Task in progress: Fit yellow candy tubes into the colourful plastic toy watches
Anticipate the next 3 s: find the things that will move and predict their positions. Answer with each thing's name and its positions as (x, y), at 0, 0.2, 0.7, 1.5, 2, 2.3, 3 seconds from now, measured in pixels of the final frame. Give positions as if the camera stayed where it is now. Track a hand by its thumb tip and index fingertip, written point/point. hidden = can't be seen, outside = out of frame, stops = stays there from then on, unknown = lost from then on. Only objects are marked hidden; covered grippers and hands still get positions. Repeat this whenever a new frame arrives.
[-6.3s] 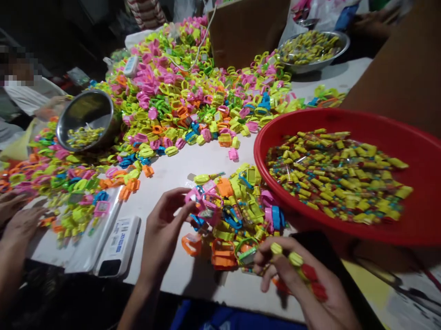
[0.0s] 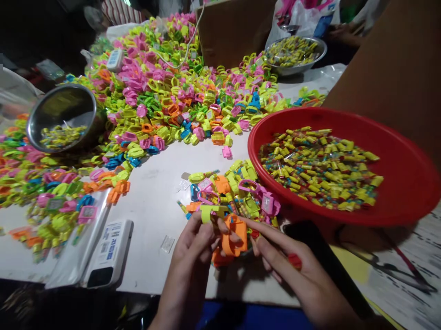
bunch of yellow candy tubes: (284, 257) (277, 256) (295, 268) (288, 265) (276, 248) (282, 237) hidden
yellow-green toy watch: (211, 214) (230, 228) (226, 221) (225, 251) (220, 243) (207, 223) (223, 233)
orange toy watch: (234, 236) (245, 242) (251, 228) (235, 225) (232, 221) (243, 208) (258, 201)
left hand: (213, 219)/(219, 219) (234, 240)/(236, 226) (255, 243)/(248, 238) (227, 254)/(241, 257) (230, 254)/(245, 240) (222, 247)/(229, 227) (197, 242)/(209, 271)
right hand: (254, 230)/(242, 219) (251, 237)/(242, 225) (265, 242)/(253, 206) (257, 238)/(244, 224) (251, 226)/(244, 223) (259, 214)/(250, 205) (257, 242)/(238, 234)

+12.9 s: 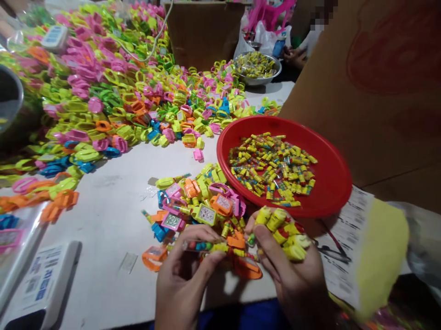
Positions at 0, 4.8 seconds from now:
left hand: (221, 243)/(215, 244) (202, 142)/(195, 133)

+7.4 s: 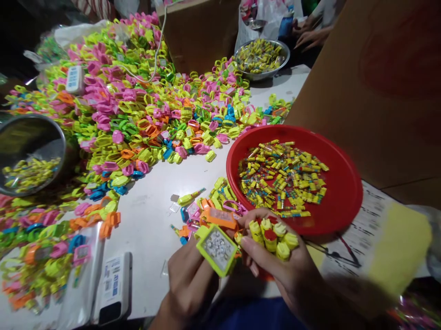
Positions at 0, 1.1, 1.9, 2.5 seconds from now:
bunch of yellow candy tubes: (271, 237) (256, 242) (254, 246) (263, 236)
pink toy watch: hidden (194, 299) (200, 314) (183, 245)
yellow-green toy watch: hidden (198, 216) (211, 227) (229, 212)
right hand: (235, 234)/(245, 225) (232, 241)/(228, 236) (228, 254)/(228, 226) (244, 228)/(244, 219)

